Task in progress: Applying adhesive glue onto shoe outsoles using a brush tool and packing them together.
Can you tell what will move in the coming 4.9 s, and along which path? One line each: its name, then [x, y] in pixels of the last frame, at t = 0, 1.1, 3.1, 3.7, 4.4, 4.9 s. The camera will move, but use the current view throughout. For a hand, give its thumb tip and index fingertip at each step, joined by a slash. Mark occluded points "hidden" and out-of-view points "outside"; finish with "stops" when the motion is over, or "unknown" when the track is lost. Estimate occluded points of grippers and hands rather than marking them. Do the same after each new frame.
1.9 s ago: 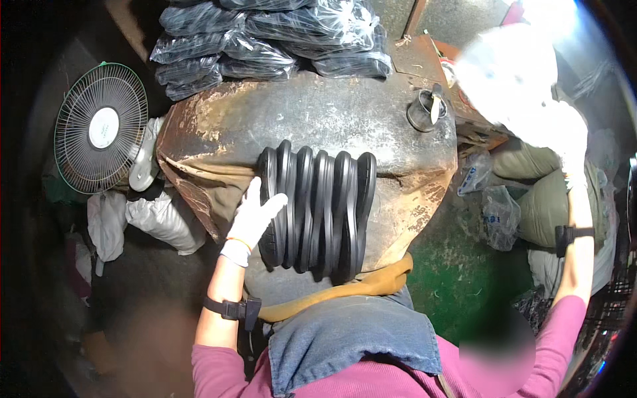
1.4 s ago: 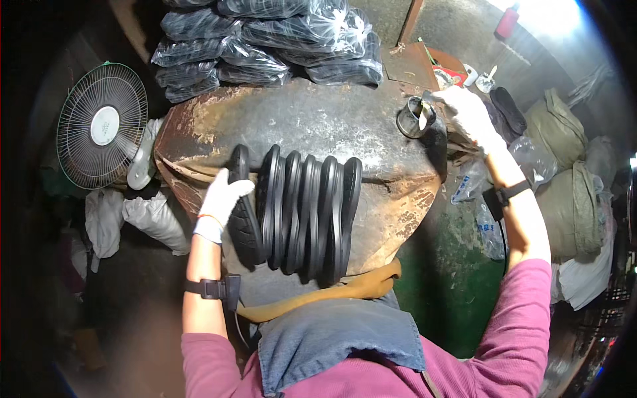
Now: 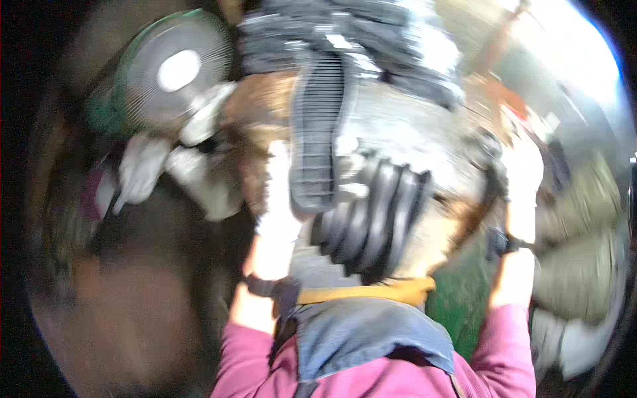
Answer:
wooden-handled glue brush: hidden [402, 218] [371, 212] [371, 202] [425, 139] [446, 128]
black rubber outsole: [318, 134] [376, 157] [361, 162] [364, 149] [150, 270] hidden
left hand: [280, 146]/[334, 138] [358, 159]/[373, 159] [345, 167]/[375, 163] [341, 181]/[342, 162] [146, 298]/[160, 269] [331, 185]/[320, 169]
right hand: [510, 143]/[514, 126] [395, 223]/[395, 204] [367, 223]/[363, 204] [368, 214]/[359, 195] [426, 142]/[421, 132] [462, 139]/[457, 123]

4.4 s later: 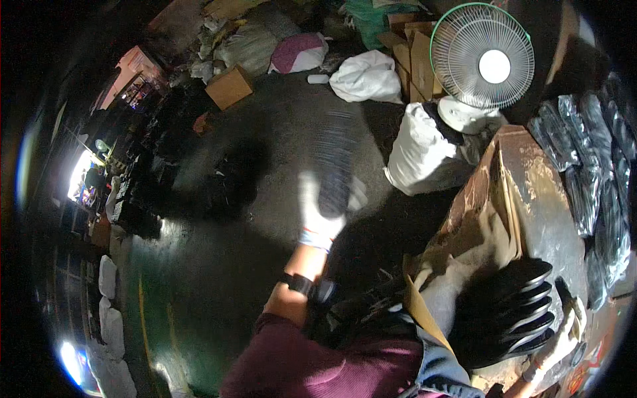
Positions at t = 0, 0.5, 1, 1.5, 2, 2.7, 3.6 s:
wooden-handled glue brush: [571, 306] [579, 311] [580, 333] [579, 350] [593, 350] [554, 332] [564, 338]
black rubber outsole: hidden [508, 278] [505, 283] [539, 239] [552, 287] [536, 323] [535, 316]
left hand: [305, 177]/[347, 176] [510, 271]/[510, 249] [503, 302]/[519, 273] [534, 242]/[536, 246] [551, 261]/[557, 300] [543, 293]/[534, 335] [544, 296]/[532, 323]
right hand: [573, 311]/[575, 302] [580, 328]/[587, 316] [579, 323]/[585, 311] [577, 349]/[580, 351] [580, 358]/[588, 353] [553, 338]/[558, 330] [561, 336]/[566, 330]

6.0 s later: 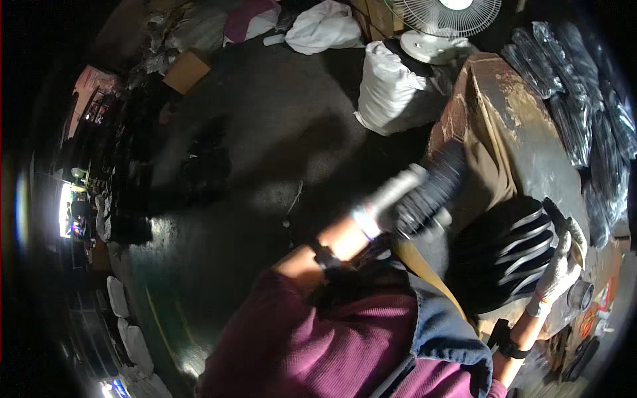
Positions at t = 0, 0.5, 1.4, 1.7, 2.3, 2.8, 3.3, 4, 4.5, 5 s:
wooden-handled glue brush: [563, 227] [577, 247] [588, 315] [584, 301] [601, 305] [589, 249] [536, 282] [587, 271] [581, 257] [526, 264]
black rubber outsole: hidden hidden [513, 193] [516, 221] [544, 194] [548, 254] [552, 234] [535, 248] [538, 247] [539, 228]
left hand: [424, 172]/[450, 202] [418, 122]/[436, 116] [508, 215]/[525, 176] [510, 214]/[524, 208] [540, 198]/[545, 201] [547, 222]/[554, 258] [546, 199]/[556, 229] [533, 212]/[539, 244] [537, 218]/[548, 250] [533, 233]/[539, 239]
right hand: [569, 238]/[572, 228] [569, 267]/[577, 258] [588, 317]/[593, 314] [583, 302]/[584, 300] [593, 309]/[597, 305] [586, 259]/[593, 248] [536, 285]/[547, 270] [585, 267]/[589, 262] [580, 255]/[585, 249] [519, 267]/[529, 253]

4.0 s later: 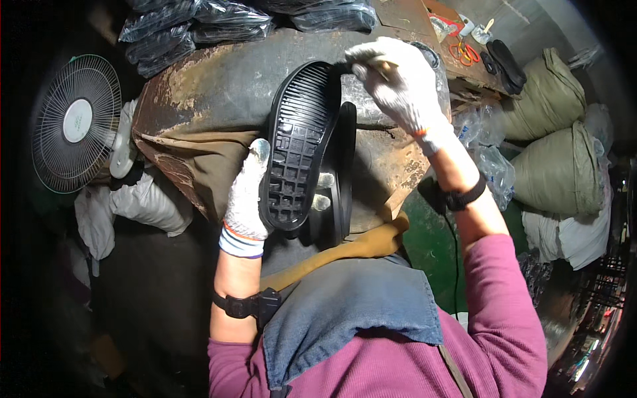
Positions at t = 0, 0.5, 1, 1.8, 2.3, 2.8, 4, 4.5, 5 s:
wooden-handled glue brush: [360, 67] [340, 71] [293, 187] [348, 96] [362, 75] [399, 105] [422, 58] [392, 27] [326, 77]
black rubber outsole: [299, 145] [289, 150] [269, 141] [276, 189] hidden hidden hidden hidden hidden
black rubber outsole: hidden hidden hidden hidden hidden [281, 162] [232, 142] [226, 113] [296, 144]
left hand: [250, 144]/[297, 137] [252, 146]/[301, 131] [266, 158]/[289, 138] [272, 202]/[280, 189] [141, 357]/[124, 333] [270, 150]/[278, 137] [242, 159]/[222, 129] [193, 126]/[250, 102] [251, 141]/[305, 141]
right hand: [353, 69]/[349, 61] [336, 73]/[333, 61] [296, 194]/[279, 181] [350, 104]/[343, 92] [357, 86]/[350, 75] [401, 112]/[400, 98] [427, 56]/[426, 53] [404, 44]/[403, 35] [335, 77]/[325, 65]

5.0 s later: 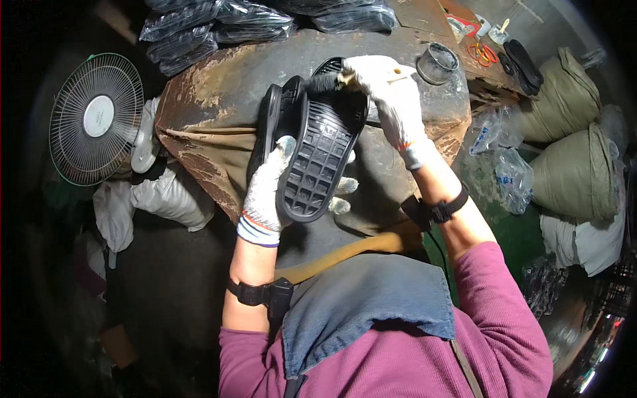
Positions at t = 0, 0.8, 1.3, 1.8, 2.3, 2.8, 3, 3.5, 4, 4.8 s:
wooden-handled glue brush: [350, 78] [392, 82] [356, 62] [336, 112] [317, 146] [313, 171] [323, 128] [332, 80] [344, 62] [450, 62]
black rubber outsole: [322, 141] [323, 125] [325, 140] [313, 143] [300, 138] [262, 115] [294, 115] [194, 281] hidden hidden
black rubber outsole: [266, 129] [266, 129] [266, 129] [266, 129] [266, 129] [266, 129] [266, 129] [266, 129] [266, 129] [248, 115]
left hand: [280, 138]/[332, 139] [293, 130]/[312, 113] [287, 129]/[341, 134] [277, 140]/[330, 137] [293, 151]/[324, 121] [222, 134]/[263, 117] [288, 158]/[287, 140] [184, 302]/[203, 277] [211, 188]/[194, 167] [218, 134]/[218, 97]
right hand: [359, 78]/[350, 66] [381, 86]/[376, 76] [350, 66]/[344, 57] [342, 112]/[333, 98] [320, 159]/[307, 145] [319, 176]/[310, 158] [323, 141]/[317, 127] [327, 80]/[321, 70] [392, 75]/[390, 57] [443, 58]/[444, 57]

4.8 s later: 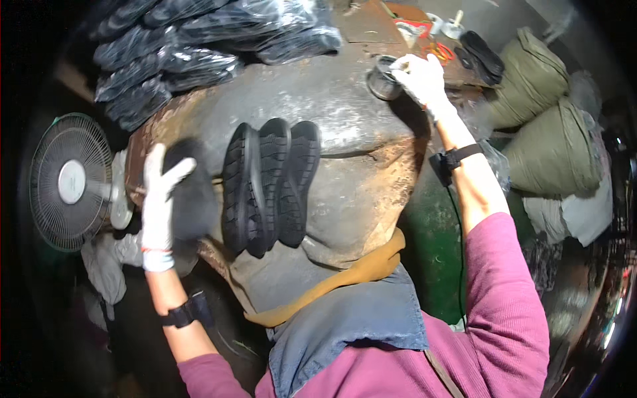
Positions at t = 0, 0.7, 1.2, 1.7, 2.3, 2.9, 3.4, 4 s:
wooden-handled glue brush: [398, 72] [362, 41] [280, 107] [296, 226] [319, 119] [294, 105] [290, 125] [278, 266]
black rubber outsole: [189, 194] [181, 176] [266, 190] [243, 177] [265, 194] [258, 199] [268, 200] [217, 208]
left hand: [178, 197]/[170, 162] [163, 187]/[205, 154] [228, 189]/[279, 173] [216, 173]/[251, 159] [223, 187]/[275, 180] [226, 195]/[272, 176] [234, 199]/[279, 178] [185, 202]/[238, 175]
right hand: [390, 70]/[391, 68] [364, 59]/[361, 45] [293, 106]/[282, 94] [302, 230]/[288, 199] [319, 117]/[310, 109] [289, 110]/[284, 98] [281, 145]/[271, 133] [301, 268]/[279, 262]

